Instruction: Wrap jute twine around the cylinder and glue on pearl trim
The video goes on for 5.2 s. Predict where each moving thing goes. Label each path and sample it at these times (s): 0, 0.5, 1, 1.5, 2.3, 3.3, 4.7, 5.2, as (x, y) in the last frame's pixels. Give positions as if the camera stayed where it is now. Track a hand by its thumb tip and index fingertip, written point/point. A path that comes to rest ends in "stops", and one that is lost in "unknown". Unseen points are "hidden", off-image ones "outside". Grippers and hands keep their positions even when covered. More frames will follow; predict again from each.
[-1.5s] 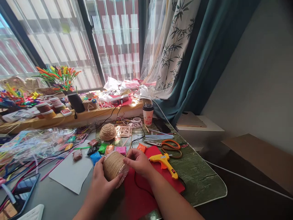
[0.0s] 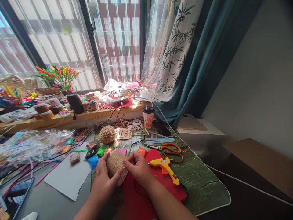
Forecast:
left hand: (120, 167)/(109, 153) (116, 165)/(111, 151) (117, 165)/(111, 152) (122, 169)/(109, 154) (124, 166)/(113, 150) (118, 178)/(108, 160) (121, 179)/(114, 156) (120, 174)/(112, 156)
right hand: (122, 161)/(130, 164) (122, 161)/(130, 163) (121, 162)/(129, 164) (127, 156)/(130, 158) (125, 158)/(129, 159) (130, 156)/(131, 156) (133, 151)/(134, 152) (133, 150)/(134, 151)

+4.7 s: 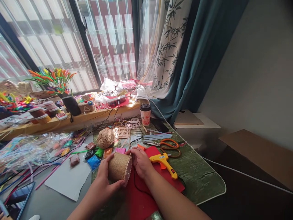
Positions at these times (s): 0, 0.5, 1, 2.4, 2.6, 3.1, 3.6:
yellow hot glue gun: (163, 163) (163, 163) (163, 163) (162, 164) (150, 168) (146, 174) (146, 174)
left hand: (121, 178)/(113, 156) (120, 172)/(111, 155) (119, 174)/(109, 155) (123, 170)/(112, 153) stops
right hand: (131, 150)/(133, 150) (130, 149)/(132, 150) (131, 147)/(132, 146) (156, 173)/(156, 168) (144, 181)/(143, 174) (137, 182)/(135, 179) (137, 182)/(134, 174)

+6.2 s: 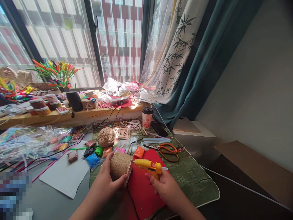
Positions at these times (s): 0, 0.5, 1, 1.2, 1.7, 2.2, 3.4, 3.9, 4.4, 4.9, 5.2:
twine-wrapped cylinder with pearl trim: (121, 167) (121, 167) (121, 167) (121, 167) (121, 167) (121, 168) (120, 170) (120, 170) (119, 170) (118, 171) (117, 172)
yellow hot glue gun: (150, 167) (150, 166) (151, 165) (151, 165) (151, 165) (156, 163) (165, 164) stops
left hand: (123, 172)/(112, 153) (123, 173)/(113, 153) (123, 173)/(112, 153) (123, 173)/(113, 153) (123, 173)/(113, 153) (122, 175)/(112, 154) (121, 178)/(111, 156) (122, 177)/(111, 156) (122, 176)/(109, 157) (118, 171)/(112, 160) (118, 167)/(115, 161)
right hand: (144, 172)/(145, 175) (144, 172)/(144, 173) (145, 170)/(146, 173) (145, 169)/(147, 173) (145, 169)/(146, 171) (152, 165)/(153, 171) (122, 148)/(126, 153) (133, 147)/(134, 150) (130, 150)/(133, 155) (128, 151)/(131, 156) (126, 152)/(128, 157)

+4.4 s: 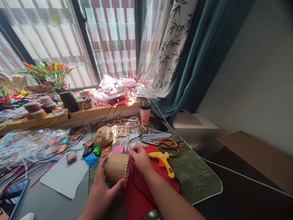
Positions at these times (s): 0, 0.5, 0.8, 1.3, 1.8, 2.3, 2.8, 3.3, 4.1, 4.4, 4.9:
left hand: (120, 175)/(106, 156) (115, 171)/(109, 159) (115, 166)/(113, 160) (117, 172)/(114, 160) (118, 176)/(113, 162) (114, 167)/(116, 159) (112, 172)/(113, 163) (111, 166)/(105, 156) (118, 167)/(115, 160) (115, 170)/(113, 163) (113, 172)/(111, 163)
right hand: (127, 148)/(131, 153) (125, 149)/(129, 153) (122, 151)/(126, 155) (125, 150)/(126, 153) (124, 150)/(126, 154) (124, 151)/(127, 154) (123, 154)/(126, 156) (121, 154)/(125, 154) (121, 157)/(126, 153) (121, 160)/(124, 152) (121, 160)/(124, 154)

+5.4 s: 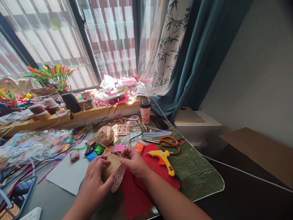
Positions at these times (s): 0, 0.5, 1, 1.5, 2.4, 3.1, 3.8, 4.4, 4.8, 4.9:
twine-wrapped cylinder with pearl trim: (113, 172) (114, 172) (116, 175) (113, 180) (114, 184) (112, 178) (112, 176) (113, 174) stops
left hand: (111, 172)/(109, 164) (115, 169)/(112, 156) (110, 157)/(116, 156) (109, 160)/(113, 159) (119, 168)/(120, 159) (119, 188)/(116, 158) (116, 189)/(115, 153) (113, 183)/(115, 158) (117, 178)/(117, 158) (118, 178)/(117, 162)
right hand: (118, 161)/(122, 156) (119, 159)/(119, 151) (123, 155)/(121, 157) (119, 161)/(117, 162) (121, 160)/(122, 164) (119, 164)/(120, 167) (120, 164)/(116, 162) (120, 162)/(120, 164) (119, 164)/(115, 162) (120, 163)/(118, 164)

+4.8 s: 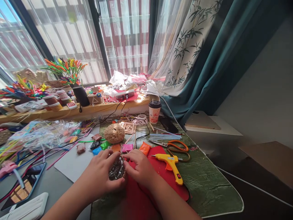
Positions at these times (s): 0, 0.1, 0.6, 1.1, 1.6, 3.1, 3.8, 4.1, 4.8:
twine-wrapped cylinder with pearl trim: (117, 171) (117, 171) (117, 171) (117, 170) (117, 168) (115, 163) stops
left hand: (121, 177)/(122, 156) (122, 177)/(122, 160) (122, 180)/(123, 155) (122, 182)/(121, 155) (121, 174)/(120, 153) (117, 164)/(113, 152) (116, 172)/(116, 153) (117, 171)/(114, 152) (116, 171)/(120, 150)

